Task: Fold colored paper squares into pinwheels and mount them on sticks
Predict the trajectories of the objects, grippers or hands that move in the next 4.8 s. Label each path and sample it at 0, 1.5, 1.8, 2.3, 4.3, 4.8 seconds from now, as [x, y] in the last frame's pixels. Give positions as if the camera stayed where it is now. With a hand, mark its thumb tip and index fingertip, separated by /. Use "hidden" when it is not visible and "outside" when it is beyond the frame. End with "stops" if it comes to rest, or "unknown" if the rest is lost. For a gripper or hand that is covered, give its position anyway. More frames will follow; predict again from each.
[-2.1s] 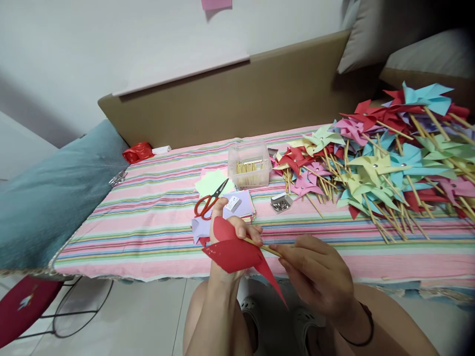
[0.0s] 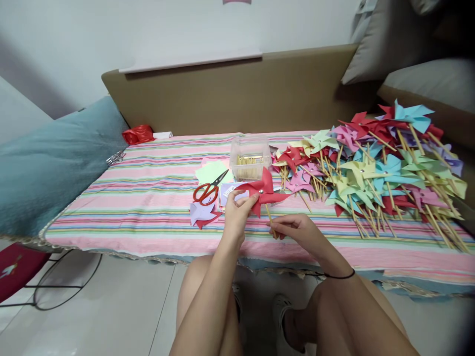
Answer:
red paper pinwheel on a stick: [263, 193] [271, 168] [399, 133] [390, 176] [392, 203] [392, 203]
left hand: [262, 195]/[248, 192] [259, 191]/[261, 195] [277, 202]/[268, 200] [282, 201]/[272, 201] [207, 192]/[203, 192] [208, 194]/[208, 194]
right hand: [271, 223]/[270, 233] [285, 206]/[283, 211] [383, 190]/[368, 190] [418, 211]/[410, 219] unknown

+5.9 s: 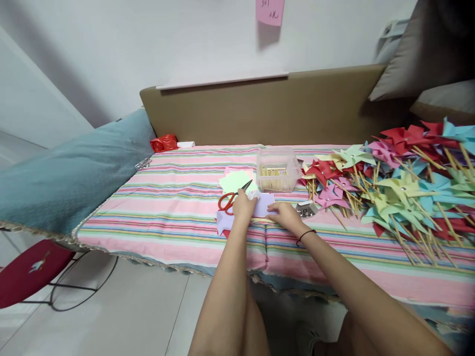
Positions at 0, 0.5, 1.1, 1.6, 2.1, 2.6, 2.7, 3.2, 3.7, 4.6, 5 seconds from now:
lavender paper square with diagonal cuts: [263, 205] [260, 204] [258, 199] [273, 195] [354, 204] [424, 256] [426, 259] [427, 231] [335, 206] [325, 219] [320, 214]
small white box: [252, 196] [245, 191] [247, 191] [252, 197] [262, 198] stops
left hand: [256, 198]/[247, 193] [248, 191]/[243, 193] [251, 190]/[252, 192] [254, 196]/[250, 196] [268, 203]/[263, 196] unknown
right hand: [267, 216]/[265, 211] [262, 215]/[265, 209] [255, 208]/[261, 203] [281, 194]/[277, 198] [371, 216]/[361, 213] [455, 276]/[438, 261] [452, 281]/[437, 265] [446, 254]/[412, 239] [377, 220]/[370, 198] [342, 215]/[338, 220] [340, 221]/[349, 212]

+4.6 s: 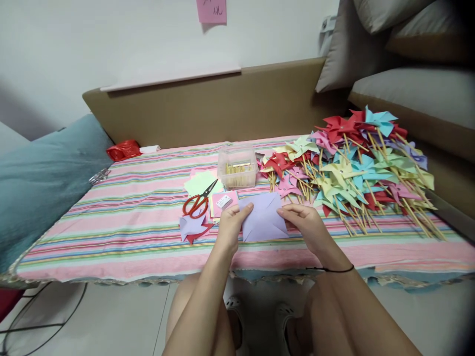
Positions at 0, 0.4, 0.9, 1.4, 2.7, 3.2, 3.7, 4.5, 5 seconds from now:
lavender paper square with diagonal cuts: [263, 217] [261, 212] [254, 213] [258, 216] stops
left hand: [256, 203]/[255, 212] [263, 215]/[258, 204] [257, 217]/[249, 203] [261, 221]/[254, 206] [262, 213]/[254, 205] [263, 212]/[250, 206] [264, 214]/[251, 205] [259, 211]/[249, 204] [262, 215]/[249, 208]
right hand: [278, 211]/[279, 215] [277, 217]/[288, 206] [271, 223]/[268, 220] [265, 216]/[267, 212] [265, 214]/[283, 201] [266, 214]/[285, 199] [265, 216]/[283, 199] [264, 218]/[281, 199] [264, 218]/[280, 197]

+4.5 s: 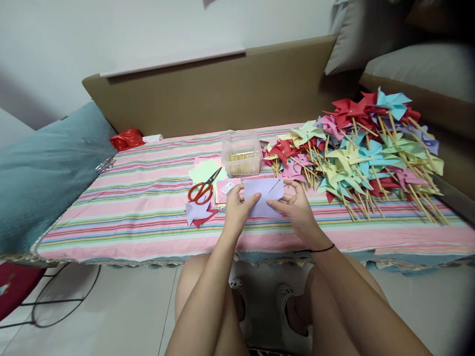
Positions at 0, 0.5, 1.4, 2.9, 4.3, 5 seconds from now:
lavender paper square with diagonal cuts: [263, 198] [263, 200] [264, 199] [265, 206] [271, 223] [268, 223]
left hand: [263, 193]/[253, 188] [265, 198]/[252, 192] [256, 189]/[251, 189] [267, 201]/[256, 191] [269, 221]/[265, 203] [270, 214]/[256, 198]
right hand: [267, 200]/[284, 183] [267, 200]/[283, 182] [269, 198]/[286, 179] [266, 203]/[279, 182] [269, 219]/[270, 194] [268, 220]/[268, 192]

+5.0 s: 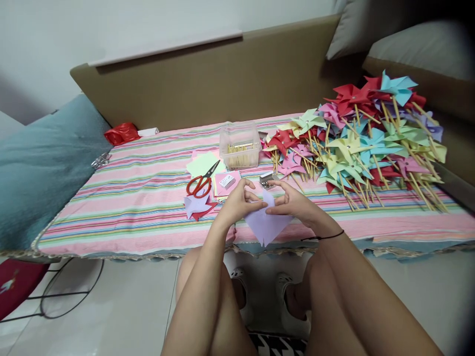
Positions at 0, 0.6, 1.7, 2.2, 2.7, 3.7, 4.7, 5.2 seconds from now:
lavender paper square with diagonal cuts: [267, 215] [274, 195] [264, 200] [266, 200] [265, 200] [265, 197] [270, 192] [270, 195]
left hand: [268, 205]/[254, 190] [255, 178]/[245, 176] [265, 191]/[245, 172] [267, 194]/[249, 175] [266, 193]/[247, 173] [269, 195]/[249, 179] [264, 186]/[252, 186] [269, 193]/[255, 189]
right hand: [266, 211]/[267, 184] [274, 188]/[283, 173] [267, 198]/[278, 173] [267, 198]/[277, 177] [268, 197]/[278, 175] [267, 194]/[280, 174] [272, 188]/[289, 171] [270, 190]/[283, 173]

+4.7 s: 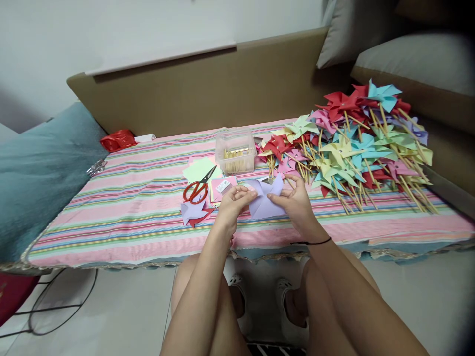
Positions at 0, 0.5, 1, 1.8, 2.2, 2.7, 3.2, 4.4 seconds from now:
lavender paper square with diagonal cuts: [265, 198] [265, 201] [265, 200] [263, 201] [263, 201] [261, 199] [262, 205] [251, 189]
left hand: [259, 192]/[248, 192] [264, 199]/[250, 195] [265, 196]/[248, 189] [265, 196]/[243, 192] [265, 196]/[242, 191] [263, 194]/[240, 190] [263, 201]/[244, 187] [250, 188]/[227, 188]
right hand: [267, 194]/[284, 177] [265, 196]/[278, 179] [266, 195]/[279, 181] [264, 196]/[278, 180] [264, 197]/[276, 180] [264, 195]/[278, 177] [263, 201]/[274, 180] [260, 195]/[261, 196]

